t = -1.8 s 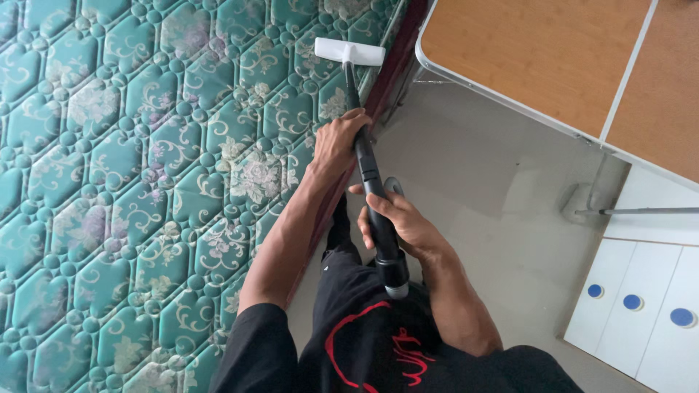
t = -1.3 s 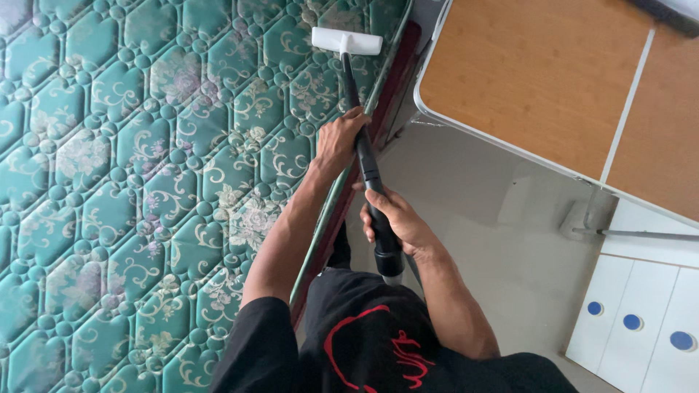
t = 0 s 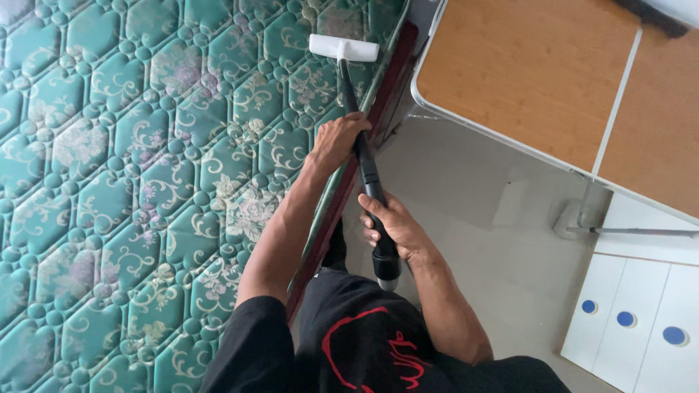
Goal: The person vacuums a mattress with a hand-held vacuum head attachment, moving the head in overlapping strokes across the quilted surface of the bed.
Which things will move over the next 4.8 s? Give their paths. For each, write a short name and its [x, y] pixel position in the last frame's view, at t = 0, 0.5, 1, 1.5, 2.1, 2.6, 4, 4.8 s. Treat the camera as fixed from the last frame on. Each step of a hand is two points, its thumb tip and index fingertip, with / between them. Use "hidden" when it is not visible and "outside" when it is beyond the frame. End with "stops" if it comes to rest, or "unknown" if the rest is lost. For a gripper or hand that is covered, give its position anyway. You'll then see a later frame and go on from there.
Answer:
black vacuum wand with white head: [364, 151] [372, 236] [366, 231] [344, 153] [331, 129] [348, 183] [331, 210] [320, 140]
left hand: [355, 143]/[370, 127] [358, 221]/[373, 203] [352, 219]/[368, 201] [341, 144]/[352, 131] [328, 122]/[342, 108] [347, 165]/[355, 150] [341, 201]/[342, 185] [317, 132]/[331, 117]
right hand: [362, 196]/[362, 196] [376, 301]/[367, 289] [371, 297]/[361, 284] [342, 204]/[342, 202] [318, 174]/[331, 185] [349, 225]/[336, 220] [328, 269]/[331, 262] [314, 191]/[316, 189]

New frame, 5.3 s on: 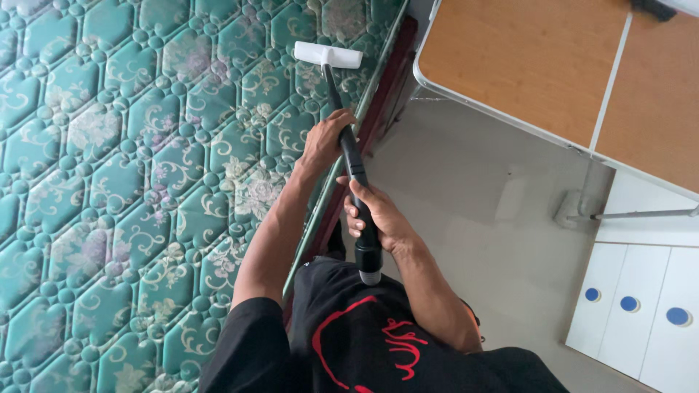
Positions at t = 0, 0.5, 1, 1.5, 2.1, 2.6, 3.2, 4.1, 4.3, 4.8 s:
black vacuum wand with white head: [351, 152] [345, 240] [340, 244] [336, 168] [314, 127] [336, 163] [349, 283] [331, 216] [322, 182] [303, 130]
left hand: [356, 140]/[354, 122] [352, 218]/[350, 201] [347, 230]/[346, 214] [346, 163]/[345, 146] [314, 123]/[327, 102] [350, 145]/[343, 129] [357, 243]/[351, 238] [339, 189]/[335, 181] [330, 159]/[327, 150] [308, 120]/[313, 105]
right hand: [357, 181]/[340, 182] [352, 289]/[334, 282] [345, 302]/[333, 291] [338, 217]/[343, 217] [308, 175]/[316, 174] [339, 196]/[327, 195] [371, 352]/[351, 339] [346, 260]/[327, 261] [334, 217]/[315, 221] [306, 163]/[293, 168]

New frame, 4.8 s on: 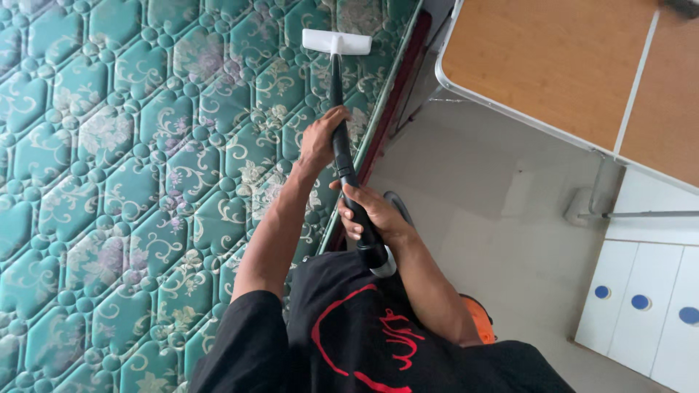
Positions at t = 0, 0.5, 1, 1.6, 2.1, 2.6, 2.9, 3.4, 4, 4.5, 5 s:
black vacuum wand with white head: [341, 147] [355, 161] [371, 240] [384, 337] [370, 297] [344, 210] [329, 182] [323, 185] [321, 178] [317, 140] [317, 126]
left hand: [341, 134]/[348, 119] [351, 140]/[360, 124] [368, 212]/[375, 197] [383, 292]/[382, 279] [373, 260]/[373, 250] [344, 188]/[351, 173] [335, 165]/[341, 151] [329, 159]/[338, 145] [324, 156]/[337, 140] [336, 129]/[337, 111] [336, 115]/[341, 89]
right hand: [350, 185]/[333, 188] [366, 189]/[344, 195] [389, 280]/[363, 277] outside/[377, 388] [390, 362]/[363, 348] [351, 261]/[333, 256] [329, 228]/[314, 224] [322, 223]/[302, 220] [317, 212]/[298, 211] [307, 173]/[296, 171] [308, 147]/[294, 148]

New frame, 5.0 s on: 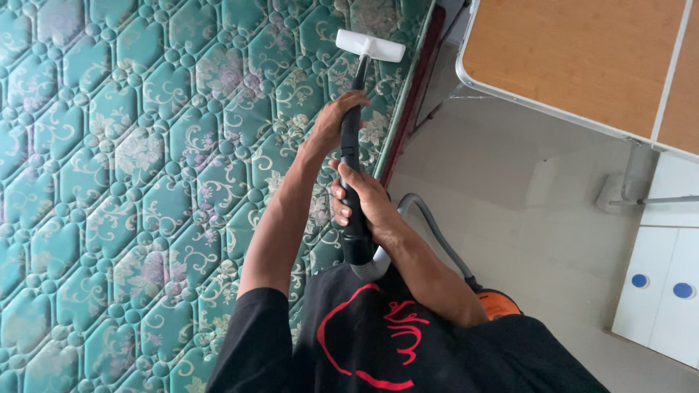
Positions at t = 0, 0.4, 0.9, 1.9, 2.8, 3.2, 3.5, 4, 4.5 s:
black vacuum wand with white head: [349, 141] [355, 165] [359, 164] [376, 108] [380, 147] [386, 108] [388, 93] [383, 118] [376, 135]
left hand: [365, 126]/[369, 101] [370, 145]/[374, 126] [372, 149]/[377, 126] [384, 100]/[393, 79] [378, 126]/[392, 111] [383, 93]/[397, 77] [385, 86]/[400, 65] [380, 103]/[396, 85] [375, 120]/[390, 102]
right hand: [347, 165]/[330, 166] [354, 190]/[332, 188] [361, 191]/[338, 188] [373, 134]/[359, 135] [379, 174]/[361, 171] [386, 129]/[369, 130] [387, 112]/[371, 115] [384, 143]/[367, 142] [375, 166]/[359, 163]

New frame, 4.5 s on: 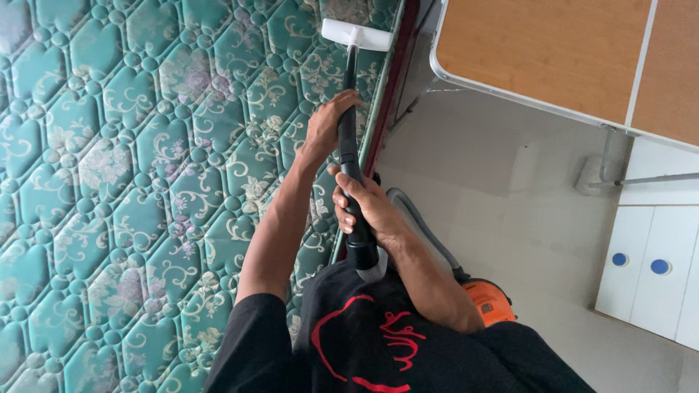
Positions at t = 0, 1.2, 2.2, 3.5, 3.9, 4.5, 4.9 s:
black vacuum wand with white head: [347, 141] [360, 50] [364, 75] [381, 65] [381, 40] [389, 13] [388, 27]
left hand: [347, 122]/[361, 104] [371, 40]/[375, 18] [363, 62]/[375, 43] [374, 55]/[389, 36] [382, 34]/[390, 17] [383, 13]/outside [383, 21]/[395, 2]
right hand: [344, 176]/[330, 172] [356, 67]/[343, 74] [363, 96]/[347, 100] [387, 78]/[365, 88] [380, 63]/[366, 72] [383, 43]/[375, 51] [389, 42]/[375, 53]

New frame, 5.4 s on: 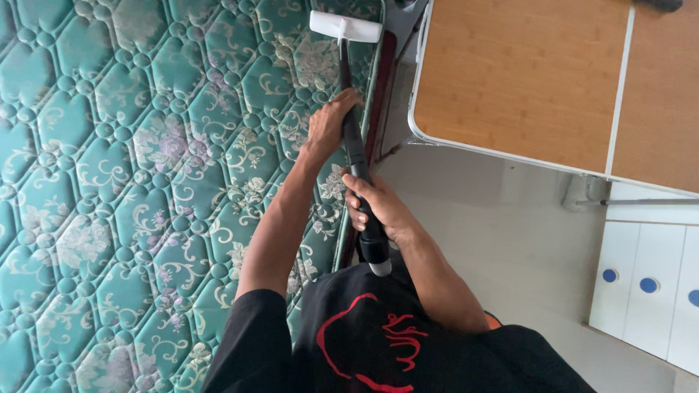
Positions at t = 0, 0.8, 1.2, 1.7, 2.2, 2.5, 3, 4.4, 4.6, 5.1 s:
black vacuum wand with white head: [353, 138] [348, 71] [347, 69] [356, 83] [349, 166] [347, 215] [345, 195] [371, 78] [369, 79] [375, 81]
left hand: [346, 123]/[361, 103] [349, 64]/[358, 50] [347, 63]/[354, 53] [353, 72]/[363, 57] [346, 139]/[356, 127] [341, 184]/[352, 173] [341, 174]/[352, 162] [366, 69]/[373, 59] [367, 71]/[373, 62] [367, 76]/[374, 67]
right hand: [349, 177]/[340, 175] [336, 121]/[343, 131] [335, 122]/[341, 130] [347, 120]/[355, 135] [340, 207]/[347, 217] [339, 265]/[346, 280] [334, 248]/[342, 256] [369, 131]/[378, 133] [375, 136]/[380, 135] [372, 128]/[380, 135]

